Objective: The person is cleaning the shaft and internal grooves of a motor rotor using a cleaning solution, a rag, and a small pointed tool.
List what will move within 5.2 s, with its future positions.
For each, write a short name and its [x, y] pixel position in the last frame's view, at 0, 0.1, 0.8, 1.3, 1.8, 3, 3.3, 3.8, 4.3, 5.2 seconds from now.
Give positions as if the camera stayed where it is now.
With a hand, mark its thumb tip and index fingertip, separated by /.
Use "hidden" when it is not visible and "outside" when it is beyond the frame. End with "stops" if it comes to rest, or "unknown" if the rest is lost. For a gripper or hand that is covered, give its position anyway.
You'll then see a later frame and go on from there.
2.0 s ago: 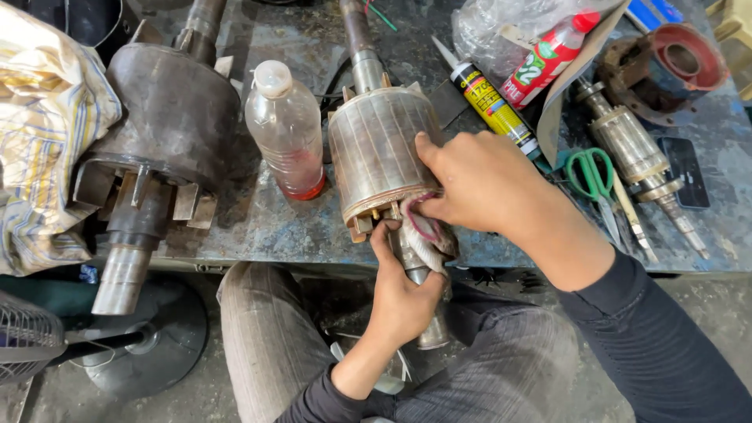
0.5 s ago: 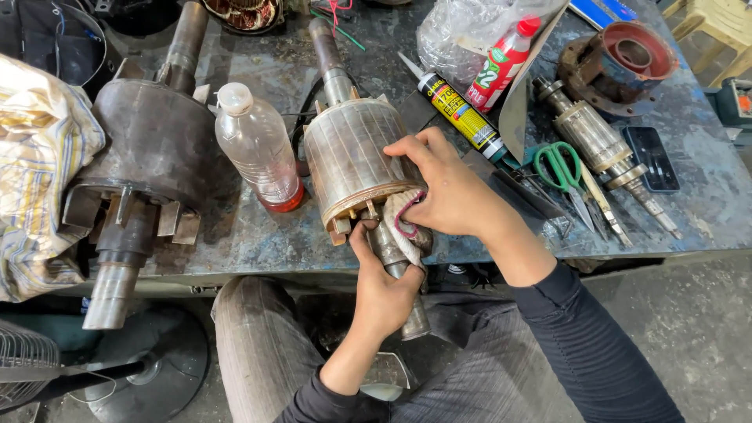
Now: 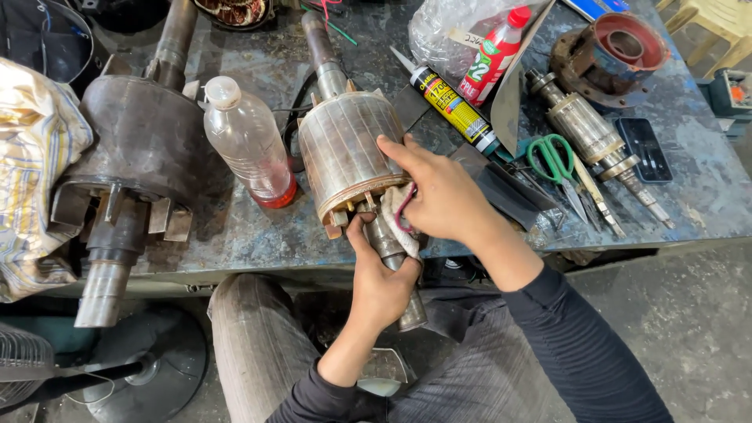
large silver motor rotor: [355, 155] [356, 153] [364, 154] [370, 153] [362, 156] [342, 153] [341, 151] [340, 155] stops
dirty white work glove with pink cuff: [399, 219] [408, 213] [414, 216] [491, 259] [449, 246] [403, 236] [405, 216] [356, 219] [406, 217] [425, 188]
left hand: [408, 258]/[373, 213] [409, 257]/[373, 212] [414, 258]/[381, 212] [420, 264]/[388, 214] [405, 261]/[373, 215] [401, 265]/[365, 222] [403, 262]/[369, 218] [398, 264]/[358, 220] [401, 265]/[365, 219] [404, 265]/[368, 217]
right hand: [420, 200]/[379, 142] [435, 190]/[379, 149] [443, 201]/[388, 151] [529, 262]/[508, 229] [449, 237]/[449, 195] [375, 200]/[346, 117] [374, 180]/[351, 115] [367, 188]/[341, 125] [371, 178]/[352, 120] [413, 146]/[381, 132]

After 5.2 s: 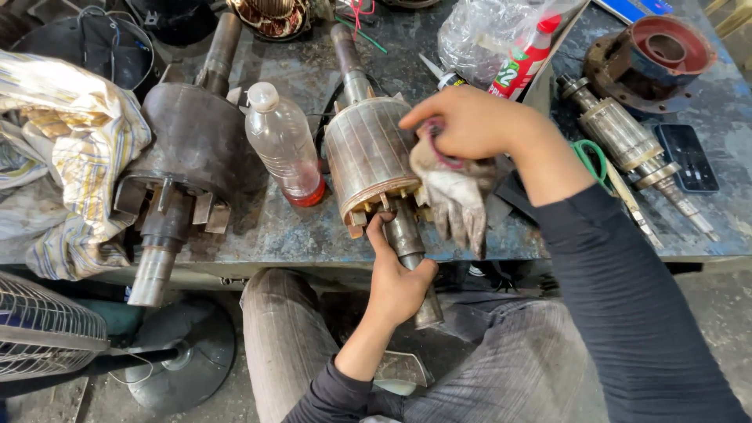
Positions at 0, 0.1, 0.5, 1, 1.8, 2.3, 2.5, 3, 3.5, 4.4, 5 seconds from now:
dirty white work glove with pink cuff: [451, 188] [465, 185] [482, 268] [428, 232] [452, 219] [462, 214] [460, 216] [448, 226] [443, 222] [431, 223] [468, 254]
left hand: [428, 262]/[394, 215] [427, 262]/[392, 216] [437, 264]/[374, 222] [430, 266]/[379, 218] [433, 264]/[372, 221] stops
right hand: [440, 146]/[409, 133] [471, 147]/[434, 136] [477, 255]/[472, 243] [434, 221]/[436, 174] [455, 193]/[432, 175] [469, 182]/[457, 189] [471, 183]/[474, 182] [462, 191]/[465, 194] [460, 194]/[421, 185] [432, 206]/[431, 183] [480, 236]/[475, 234]

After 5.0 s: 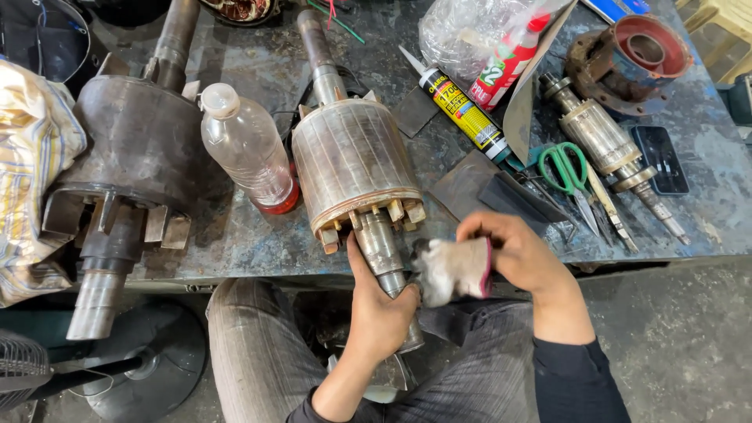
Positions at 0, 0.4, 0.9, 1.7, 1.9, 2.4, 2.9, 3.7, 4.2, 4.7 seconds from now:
dirty white work glove with pink cuff: [454, 269] [425, 249] [414, 243] [416, 240] [411, 236] [406, 229] [413, 233] [406, 233] stops
right hand: [466, 250]/[460, 248] [436, 224]/[440, 237] [418, 214]/[394, 194] [420, 202]/[407, 177] [415, 199]/[400, 179] [399, 196]/[398, 162] [422, 209]/[401, 162] [410, 208]/[405, 167] [411, 215]/[413, 172] [412, 210]/[411, 172]

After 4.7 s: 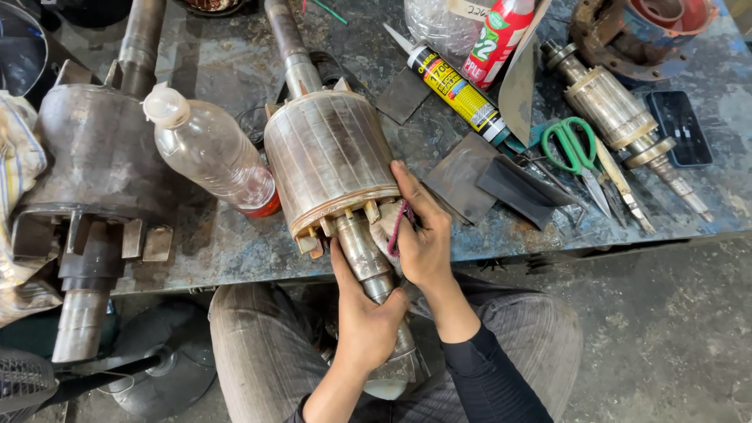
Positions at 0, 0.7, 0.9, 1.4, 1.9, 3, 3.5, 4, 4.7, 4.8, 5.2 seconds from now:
dirty white work glove with pink cuff: [391, 228] [387, 224] [388, 226] [388, 226] [385, 243] [383, 248] [385, 242] [385, 231] [372, 230] [374, 227] [372, 222]
right hand: [397, 208]/[394, 167] [392, 213]/[394, 167] [394, 219]/[395, 167] [396, 218]/[395, 171] [377, 212]/[347, 143] [375, 210]/[328, 137] [386, 210]/[350, 163] [380, 202]/[410, 233] [369, 245]/[368, 228] [363, 251]/[369, 226] [362, 251]/[375, 273]

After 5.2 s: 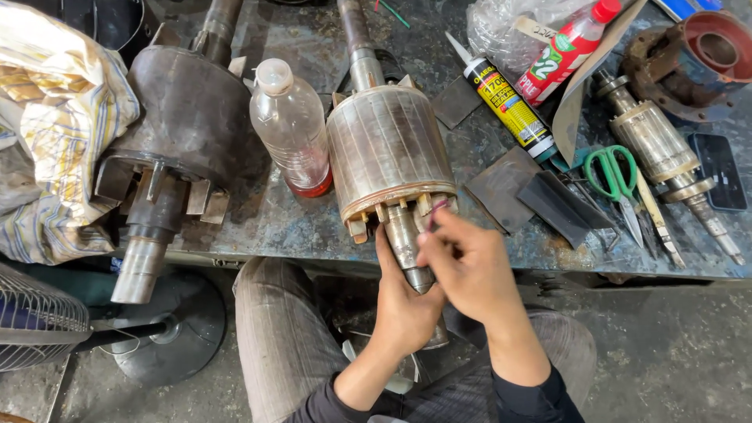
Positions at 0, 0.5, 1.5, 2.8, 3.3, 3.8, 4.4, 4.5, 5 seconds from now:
dirty white work glove with pink cuff: [432, 211] [438, 213] [462, 251] [476, 203] [438, 210] [435, 201] [419, 222] [426, 222] [468, 223]
left hand: [449, 273]/[379, 225] [451, 271]/[380, 223] [436, 284]/[381, 223] [439, 283]/[373, 222] [446, 270]/[393, 214] [443, 272]/[386, 218] [409, 273]/[364, 232] [405, 268]/[366, 230] [432, 287]/[371, 226]
right hand: [419, 238]/[429, 260] [433, 227]/[430, 213] [496, 256]/[486, 259] [481, 220]/[465, 203] [436, 227]/[431, 194] [433, 234]/[427, 211] [434, 250]/[417, 228] [437, 249]/[421, 221] [492, 218]/[491, 215]

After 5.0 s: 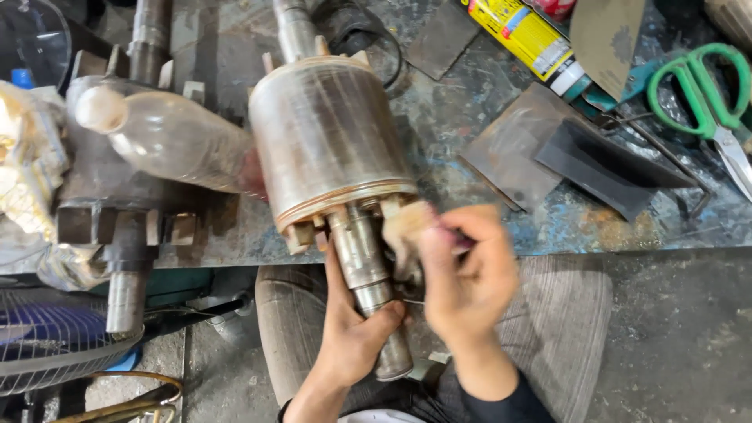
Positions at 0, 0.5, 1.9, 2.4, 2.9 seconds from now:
large silver motor rotor: [331, 141] [329, 142] [404, 261] [410, 265] hidden
dirty white work glove with pink cuff: [410, 239] [415, 385] hidden hidden hidden
left hand: [400, 305]/[329, 235] [279, 265]/[275, 253] [369, 385]/[337, 275] [432, 370]/[429, 309] [485, 403]/[502, 307]
right hand: [439, 230]/[447, 221] [401, 299]/[367, 287] [452, 421]/[414, 401] unknown

